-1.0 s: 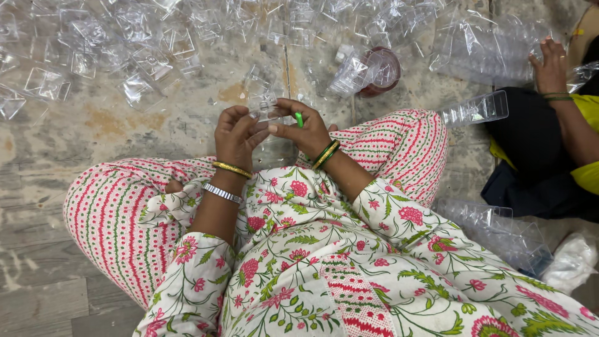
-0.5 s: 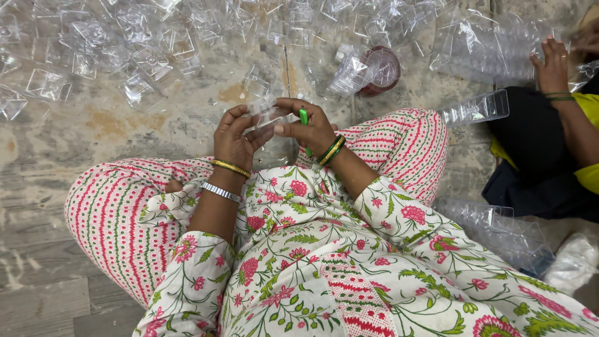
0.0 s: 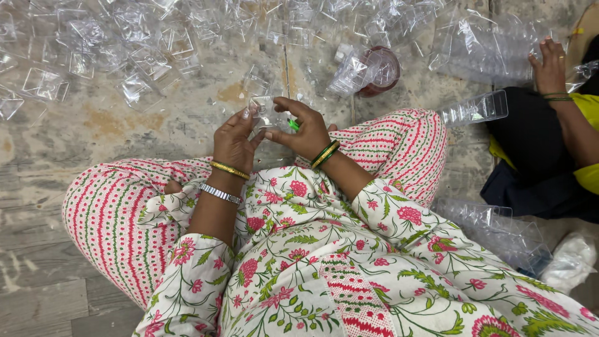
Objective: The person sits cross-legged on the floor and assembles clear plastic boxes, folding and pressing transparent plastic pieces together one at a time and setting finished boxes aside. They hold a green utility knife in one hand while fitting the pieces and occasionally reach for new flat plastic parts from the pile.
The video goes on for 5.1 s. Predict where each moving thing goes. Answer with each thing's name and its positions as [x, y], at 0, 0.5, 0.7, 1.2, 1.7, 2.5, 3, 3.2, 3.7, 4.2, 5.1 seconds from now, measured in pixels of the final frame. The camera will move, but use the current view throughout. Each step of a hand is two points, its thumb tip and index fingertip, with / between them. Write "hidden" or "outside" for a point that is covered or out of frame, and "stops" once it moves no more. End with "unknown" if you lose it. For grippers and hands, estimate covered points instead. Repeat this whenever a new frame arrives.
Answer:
small clear plastic box: [266, 112] [267, 112] [267, 115] [267, 115] [267, 114] [267, 116] [267, 117] [267, 117] [265, 118] [264, 120] [273, 124]
green utility knife: [294, 125] [295, 126] [297, 125] [295, 127] [295, 127] [295, 128] [291, 132] [293, 131] [294, 131] [295, 127] [310, 129]
left hand: [246, 114]/[252, 106] [252, 118]/[251, 110] [239, 111]/[243, 113] [247, 116]/[247, 119] [249, 117]/[248, 109] [246, 118]/[251, 111] [236, 113]/[236, 122] [236, 113]/[239, 120] [244, 116]/[249, 117] [234, 108]/[249, 109] [278, 130]/[270, 110]
right hand: [269, 136]/[276, 99] [271, 137]/[278, 99] [270, 135]/[276, 98] [271, 138]/[276, 99] [272, 137]/[275, 98] [271, 141]/[273, 101] [272, 138]/[273, 101] [273, 140]/[274, 101] [272, 143]/[273, 103] [269, 138]/[273, 102] [285, 115]/[290, 119]

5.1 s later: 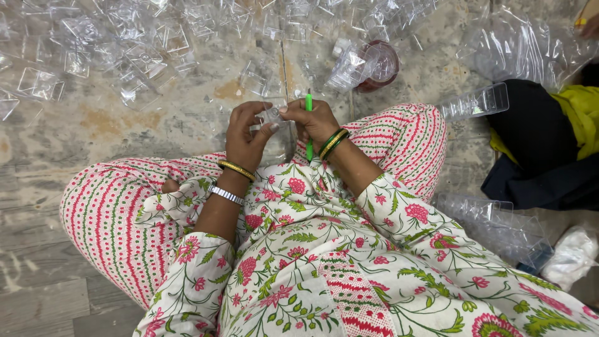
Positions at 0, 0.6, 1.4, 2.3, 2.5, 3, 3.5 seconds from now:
small clear plastic box: [271, 120] [270, 130] [255, 134] [378, 48] hidden hidden hidden
green utility knife: [309, 125] [305, 111] [279, 134] [407, 47] [398, 49] [343, 92] [300, 126]
left hand: [276, 126]/[269, 106] [253, 109]/[266, 116] [233, 113]/[246, 131] [232, 116]/[239, 122] [235, 117]/[241, 121] [232, 114]/[234, 115] [232, 115]/[234, 118]
right hand: [283, 111]/[288, 115] [280, 113]/[282, 113] [266, 132]/[260, 110] [387, 41]/[394, 38] [379, 42]/[392, 32] [279, 108]/[298, 91] [324, 55]/[370, 63]

